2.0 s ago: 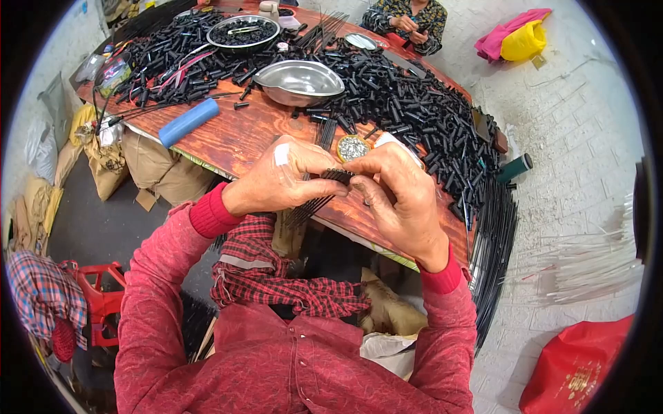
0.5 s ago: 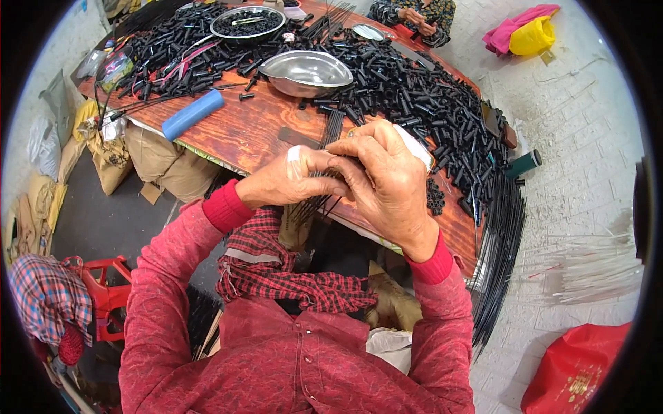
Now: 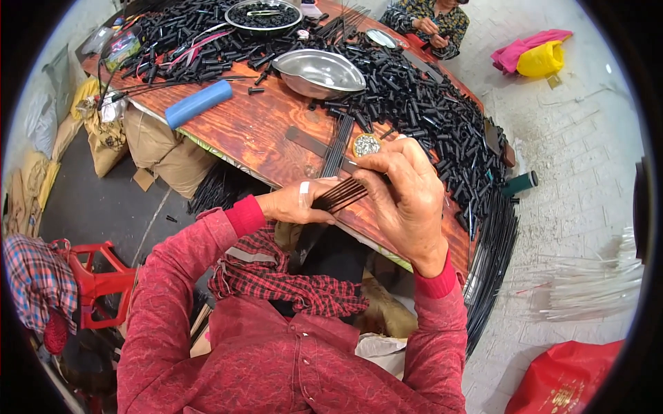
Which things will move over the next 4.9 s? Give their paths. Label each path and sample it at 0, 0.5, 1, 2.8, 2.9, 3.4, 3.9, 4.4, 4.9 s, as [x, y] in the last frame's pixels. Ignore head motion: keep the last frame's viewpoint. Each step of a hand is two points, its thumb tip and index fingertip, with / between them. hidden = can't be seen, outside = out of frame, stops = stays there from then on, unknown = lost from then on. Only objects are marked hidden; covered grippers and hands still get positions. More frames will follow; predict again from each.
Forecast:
bundle of black umbrella ribs: [329, 199] [329, 199] [327, 199] [324, 199] [325, 194] [322, 188] [309, 190] [308, 208] [313, 209]
long thin metal wire: hidden [341, 172] [338, 175] [324, 171] [313, 179] [311, 172] [287, 176] [252, 235] [261, 252]
left hand: [330, 226]/[346, 204] [327, 223]/[353, 186] [322, 222]/[350, 188] [324, 220]/[357, 191] [324, 216]/[353, 189] [318, 219]/[342, 183] [323, 203]/[339, 177] [311, 187]/[340, 177] [311, 188]/[343, 178]
right hand: [362, 175]/[365, 163] [352, 180]/[354, 167] [346, 187]/[349, 169] [323, 221]/[334, 180] [312, 202]/[323, 178] [311, 199]/[319, 179] [306, 202]/[309, 175] [383, 175]/[385, 164] [416, 156]/[418, 156]

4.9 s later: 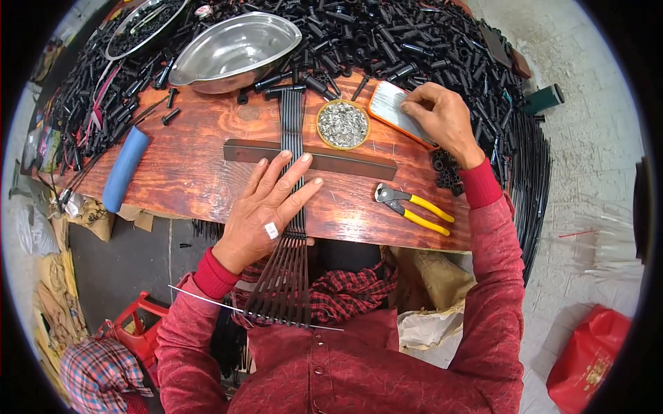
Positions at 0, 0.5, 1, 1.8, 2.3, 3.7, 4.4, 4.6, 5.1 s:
long thin metal wire: [254, 314] [290, 327] [311, 345] [308, 355] [307, 362] [295, 368] [296, 380] [296, 383] [287, 393]
right hand: [408, 104]/[412, 102] [359, 79]/[357, 79] [322, 92]/[319, 90] [322, 94]/[317, 93] [320, 92]/[317, 92] [314, 92]/[306, 85] stops

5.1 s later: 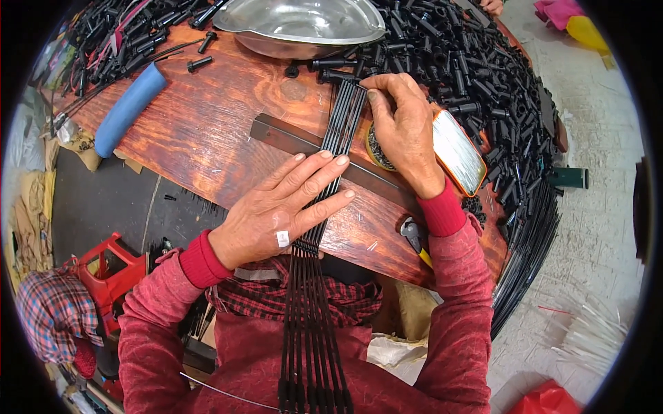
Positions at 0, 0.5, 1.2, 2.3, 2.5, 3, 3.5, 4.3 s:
bundle of black umbrella ribs: [306, 248] [306, 248] [307, 248] [308, 247] [309, 246] [309, 244] [317, 229] [309, 251]
long thin metal wire: [264, 407] [267, 407] [285, 404] [308, 393] [309, 397] [318, 362] [328, 238] [279, 281]
left hand: [304, 211]/[348, 191] [306, 211]/[347, 191] [307, 211]/[346, 191] [305, 217]/[346, 194] [306, 217]/[345, 191] [304, 221]/[347, 192] [316, 225]/[353, 186] [311, 257]/[341, 229]
right hand: [377, 92]/[371, 83] [375, 92]/[368, 81] [374, 90]/[360, 79] [376, 89]/[357, 78] [377, 87]/[358, 76] [389, 88]/[377, 74] [392, 98]/[390, 85] [294, 312]/[285, 302]

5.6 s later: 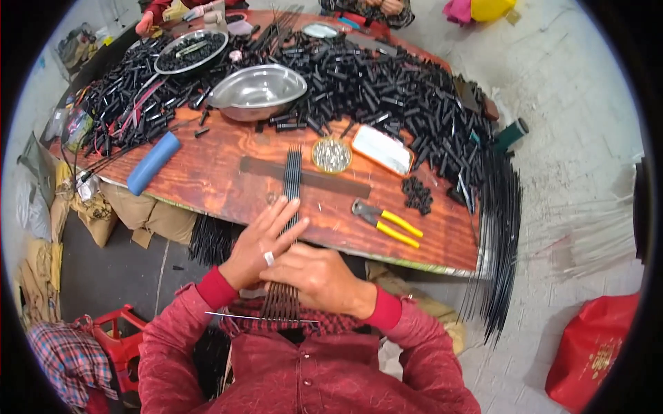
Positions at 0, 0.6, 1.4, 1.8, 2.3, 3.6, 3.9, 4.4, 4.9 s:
bundle of black umbrella ribs: [288, 236] [288, 248] [288, 269] [291, 271] [291, 273] hidden [290, 273] stops
long thin metal wire: [261, 318] [267, 341] [272, 369] [283, 375] [290, 381] hidden [283, 390] stops
left hand: [288, 250]/[305, 218] [294, 260]/[307, 225] [302, 271]/[306, 226] [296, 257]/[310, 225] [305, 269]/[310, 227] unknown
right hand: [289, 283]/[268, 272] [296, 295]/[270, 279] [316, 229]/[310, 220] [313, 142]/[317, 141] [306, 147]/[321, 146] [308, 143]/[314, 145] stops

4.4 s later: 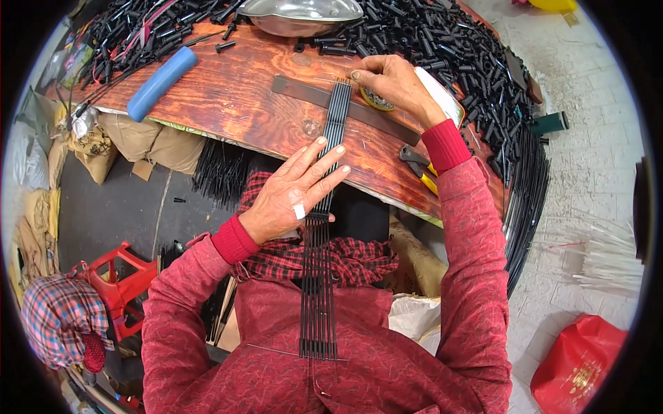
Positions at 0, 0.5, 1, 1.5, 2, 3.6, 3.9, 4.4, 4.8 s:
long thin metal wire: [296, 355] [300, 356] [298, 354] [276, 360] [279, 362] [291, 368] stops
short thin metal wire: hidden hidden hidden hidden hidden [349, 92] [346, 91] [337, 90] [333, 93]
left hand: [330, 211]/[349, 167] [332, 216]/[349, 168] [331, 213]/[348, 168] [325, 219]/[342, 172] [326, 212]/[341, 171] [312, 198]/[339, 171] [316, 201]/[340, 171] unknown
right hand: [358, 74]/[357, 79] [361, 75]/[358, 74] [377, 73]/[369, 67] [423, 75]/[419, 70] [433, 92]/[435, 92] [362, 84]/[362, 81] [360, 83]/[360, 82] stops

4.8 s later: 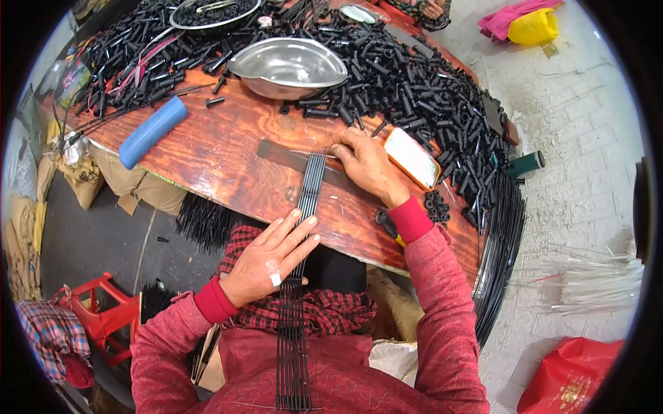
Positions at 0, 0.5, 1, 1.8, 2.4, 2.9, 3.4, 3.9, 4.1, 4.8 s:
bundle of black umbrella ribs: [292, 282] [293, 280] [293, 280] hidden hidden hidden [294, 281] [293, 274] [293, 284] [309, 244]
long thin metal wire: [276, 409] [273, 408] [277, 408] hidden hidden hidden [281, 410] [278, 401] [282, 394] [326, 240]
left hand: [303, 274]/[319, 236] [290, 258]/[319, 236] [294, 264]/[319, 236] unknown
right hand: [337, 147]/[337, 144] [335, 145]/[331, 141] [335, 146]/[329, 142] [327, 146]/[322, 140] [351, 148]/[347, 141] [342, 147]/[339, 142] [338, 151]/[338, 143] [352, 177]/[350, 162] [321, 307]/[291, 294] [305, 292]/[301, 283]

